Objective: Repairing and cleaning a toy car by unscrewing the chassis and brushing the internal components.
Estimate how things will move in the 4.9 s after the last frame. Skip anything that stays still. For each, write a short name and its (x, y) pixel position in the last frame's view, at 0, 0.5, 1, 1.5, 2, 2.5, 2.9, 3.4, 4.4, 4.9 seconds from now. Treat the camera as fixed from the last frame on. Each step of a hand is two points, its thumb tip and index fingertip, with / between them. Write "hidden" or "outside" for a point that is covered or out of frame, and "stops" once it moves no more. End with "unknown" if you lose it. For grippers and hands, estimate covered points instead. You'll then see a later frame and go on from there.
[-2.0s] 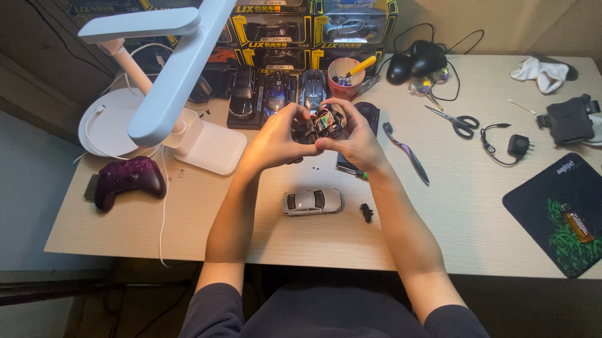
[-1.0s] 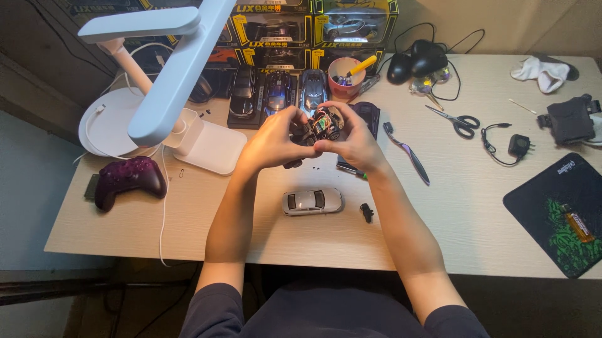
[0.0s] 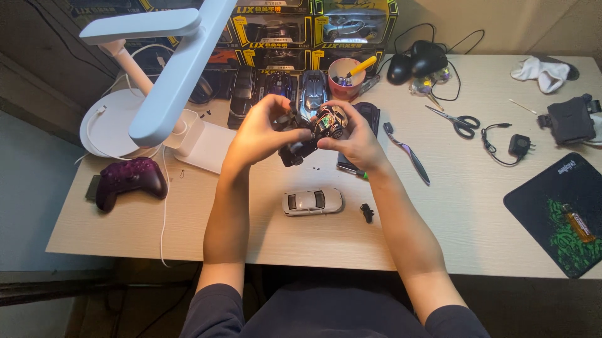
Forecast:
black toy car chassis with wiring: (318, 131) (330, 124) (332, 123) (333, 124) (331, 127) (327, 129) (313, 144) (304, 155) stops
black plastic car interior piece: (289, 122) (274, 136) (276, 154) (272, 152) (269, 152) (268, 153) (254, 157) stops
left hand: (309, 137)/(292, 112) (287, 146)/(267, 133) (284, 163)/(271, 145) (280, 162)/(264, 143) (278, 160)/(261, 143) (279, 155)/(264, 140) (284, 144)/(297, 146) (288, 156)/(293, 153) (291, 157)/(290, 154) (291, 153)/(293, 149)
right hand: (315, 146)/(323, 105) (333, 133)/(345, 92) (338, 131)/(350, 88) (337, 133)/(349, 88) (336, 135)/(347, 90) (334, 135)/(341, 91) (317, 150)/(318, 109) (307, 156)/(306, 116) (312, 152)/(315, 114) (312, 148)/(316, 109)

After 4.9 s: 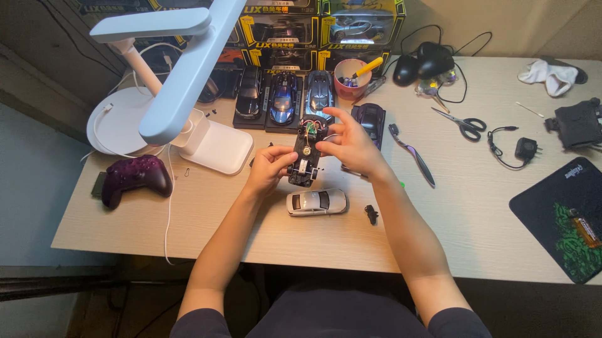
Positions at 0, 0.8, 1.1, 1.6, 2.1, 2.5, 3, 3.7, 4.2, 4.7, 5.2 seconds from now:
black toy car chassis with wiring: (308, 152) (304, 154) (305, 154) (303, 155) (304, 154) (304, 155) (294, 141) (291, 144) (297, 147) (289, 149) (294, 156)
left hand: (296, 154)/(298, 149) (295, 156)/(296, 151) (295, 156)/(294, 151) (298, 155)/(297, 151) (298, 155)/(296, 151) (295, 152)/(295, 150) (290, 143)/(289, 140) (283, 143)/(286, 143) (291, 148)/(291, 146) (284, 152)/(287, 147) (288, 160)/(290, 155)
right hand: (317, 149)/(322, 109) (316, 148)/(318, 113) (317, 148)/(318, 113) (316, 148)/(318, 114) (315, 148)/(317, 114) (317, 148)/(318, 114) (336, 134)/(335, 106) (382, 163)/(385, 162) (410, 160)/(412, 153) (405, 163)/(405, 156) (407, 164)/(408, 158)

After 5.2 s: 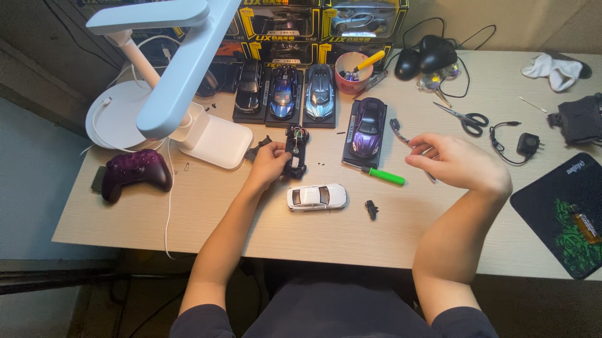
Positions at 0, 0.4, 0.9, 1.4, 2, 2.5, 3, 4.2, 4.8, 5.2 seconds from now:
black toy car chassis with wiring: (295, 151) (295, 153) (300, 172) (300, 172) (300, 172) (300, 172) (300, 172) (300, 172) (300, 172) hidden
white toy car body shell: (316, 197) (316, 197) (316, 197) (324, 197) (316, 162) (325, 100) (323, 112) (332, 119) stops
purple toothbrush: (411, 146) (412, 147) (413, 147) (416, 149) (440, 125) (401, 111) (372, 125) (358, 143) (362, 132) (360, 141)
left hand: (288, 155)/(291, 149) (288, 154)/(283, 150) (306, 157)/(300, 152) (323, 226)/(325, 187) (320, 163)/(321, 141) (313, 83)/(335, 91) (317, 99)/(325, 94) (336, 110)/(340, 98) (334, 109)/(344, 110) (336, 112)/(346, 115)
right hand: (409, 159)/(410, 153) (408, 160)/(410, 151) (412, 166)/(413, 154) (415, 153)/(425, 146) (436, 129)/(444, 108) (402, 127)/(393, 79) (375, 133)/(355, 114) (360, 148)/(337, 138) (366, 138)/(343, 122) (364, 149)/(343, 140)

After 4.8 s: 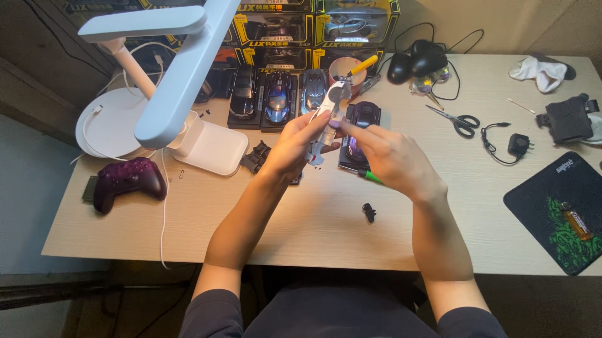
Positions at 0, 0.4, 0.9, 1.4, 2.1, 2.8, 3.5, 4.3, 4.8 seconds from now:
white toy car body shell: (328, 120) (331, 124) (331, 122) (333, 126) (332, 125) (331, 123) (309, 107) (284, 109) (288, 111)
purple toothbrush: (357, 136) (356, 145) (360, 136) (354, 153) (358, 143) (357, 143) (358, 138) (328, 152) (331, 160)
left hand: (329, 113)/(338, 114) (331, 116)/(340, 119) (331, 115)/(340, 123) (335, 118)/(343, 125) (331, 117)/(341, 122) (330, 112)/(340, 120) (285, 90)/(324, 92) (246, 107)/(287, 84) (248, 109)/(293, 87)
right hand: (362, 142)/(338, 126) (360, 152)/(339, 144) (364, 142)/(344, 130) (355, 156)/(333, 151) (359, 150)/(338, 139) (367, 151)/(342, 132) (365, 143)/(349, 121) (340, 160)/(315, 140) (340, 169)/(316, 150)

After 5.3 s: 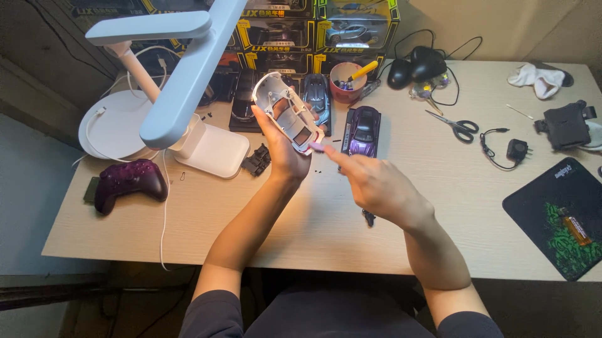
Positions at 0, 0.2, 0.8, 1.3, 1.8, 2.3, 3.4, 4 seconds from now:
white toy car body shell: (288, 114) (286, 113) (310, 119) (318, 122) (321, 124) (321, 127) (331, 130) (324, 125)
purple toothbrush: (337, 160) (341, 155) (341, 160) (343, 157) (344, 162) (342, 152) (364, 139) (348, 140)
left hand: (250, 110)/(293, 90) (249, 110)/(292, 89) (279, 117)/(315, 107) (299, 131)/(328, 112) (293, 126)/(325, 113) (293, 121)/(324, 112) (312, 114)/(349, 123) (295, 120)/(331, 111)
right hand: (349, 168)/(325, 149) (353, 163)/(328, 140) (345, 170)/(332, 159) (350, 168)/(337, 151) (349, 175)/(339, 161) (343, 159)/(332, 147) (371, 143)/(367, 145) (352, 148)/(347, 144)

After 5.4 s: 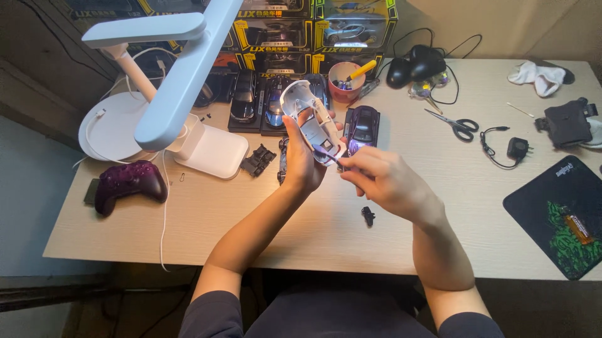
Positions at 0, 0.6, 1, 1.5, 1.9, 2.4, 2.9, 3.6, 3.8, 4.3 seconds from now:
white toy car body shell: (312, 123) (338, 146) (336, 148) stops
purple toothbrush: (340, 163) (376, 125) (378, 129) (375, 129) (379, 130) (378, 130) (375, 130) (380, 132) (378, 132) (384, 140)
left hand: (282, 118)/(318, 109) (325, 120)/(355, 138) (325, 125)/(353, 138) (334, 124)/(360, 137) (333, 120)/(360, 138) (332, 118)/(362, 138) (328, 117)/(357, 140) (327, 118)/(358, 142) (329, 119)/(361, 143) (333, 120)/(359, 135)
right hand: (346, 171)/(342, 168) (383, 129)/(376, 125) (383, 131)/(380, 134) (378, 131)/(375, 133) (382, 128)/(382, 133) (383, 126)/(380, 132) (378, 127)/(375, 132) (387, 133)/(378, 136) (383, 131)/(375, 133) (387, 141)/(379, 144)

